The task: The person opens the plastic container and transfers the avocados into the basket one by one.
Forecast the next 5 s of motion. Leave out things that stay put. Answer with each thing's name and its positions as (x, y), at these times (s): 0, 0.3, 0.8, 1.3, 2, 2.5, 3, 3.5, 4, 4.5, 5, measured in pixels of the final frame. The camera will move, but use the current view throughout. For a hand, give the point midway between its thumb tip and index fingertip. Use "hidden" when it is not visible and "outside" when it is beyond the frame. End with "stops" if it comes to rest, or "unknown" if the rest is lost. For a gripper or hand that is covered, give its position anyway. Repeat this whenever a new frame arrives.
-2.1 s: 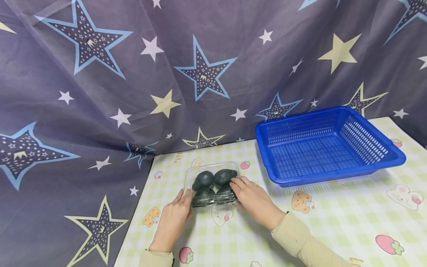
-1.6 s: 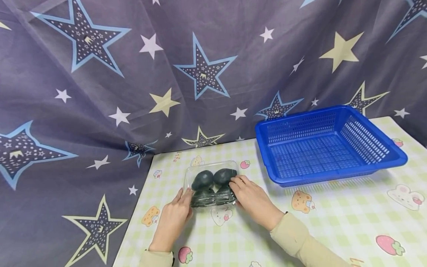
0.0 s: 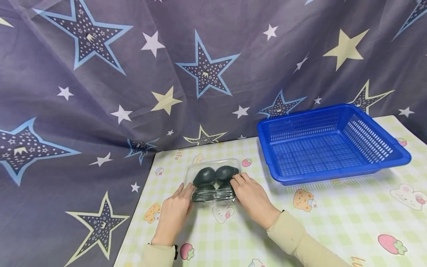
left hand: (188, 192) (186, 189) (187, 191) (187, 191) (189, 193) (188, 196) (184, 191) (183, 186) (180, 178) (176, 171) (176, 166)
right hand: (228, 190) (227, 189) (227, 189) (227, 188) (232, 189) (233, 189) (230, 185) (230, 179) (229, 169) (232, 161) (229, 156)

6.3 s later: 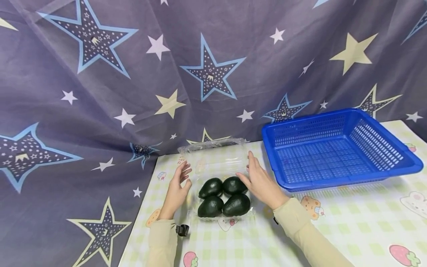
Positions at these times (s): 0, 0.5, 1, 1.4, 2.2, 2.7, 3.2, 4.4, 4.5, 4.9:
left hand: (184, 169) (187, 172) (188, 176) (186, 175) (185, 179) (185, 181) (188, 185) stops
right hand: (237, 161) (237, 166) (234, 171) (231, 174) (224, 182) (224, 183) (224, 185) (224, 187) (223, 187) (222, 183)

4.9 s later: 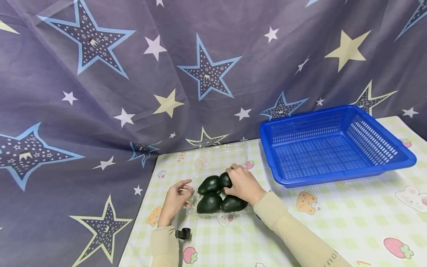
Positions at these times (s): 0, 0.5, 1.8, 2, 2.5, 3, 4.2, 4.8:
dark green avocado: (230, 179) (231, 176) (254, 161) (260, 159) (275, 154) (284, 155) (292, 167) (294, 172)
right hand: (220, 180) (223, 176) (245, 159) (251, 157) (266, 152) (275, 153) (280, 163) (279, 156)

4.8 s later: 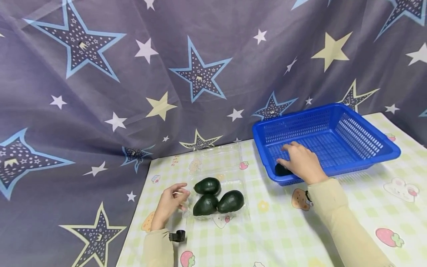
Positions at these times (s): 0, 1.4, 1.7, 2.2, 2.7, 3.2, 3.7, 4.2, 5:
dark green avocado: (230, 202) (230, 202) (230, 202) (230, 201) (228, 202) (229, 200) (231, 196) (234, 188) (255, 168)
right hand: (273, 155) (220, 192) (220, 196) (220, 199) (220, 203) (221, 202) (221, 196) (223, 189) (243, 168)

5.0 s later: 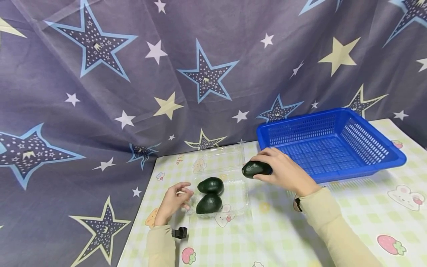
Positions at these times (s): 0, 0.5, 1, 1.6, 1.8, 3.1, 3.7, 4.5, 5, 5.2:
dark green avocado: (258, 169) (265, 162) (275, 156) (281, 155) (283, 154) (283, 155) (280, 149) (284, 144) stops
right hand: (246, 169) (254, 161) (263, 155) (271, 152) (272, 151) (274, 155) (263, 148) (230, 161) (217, 175) (214, 179)

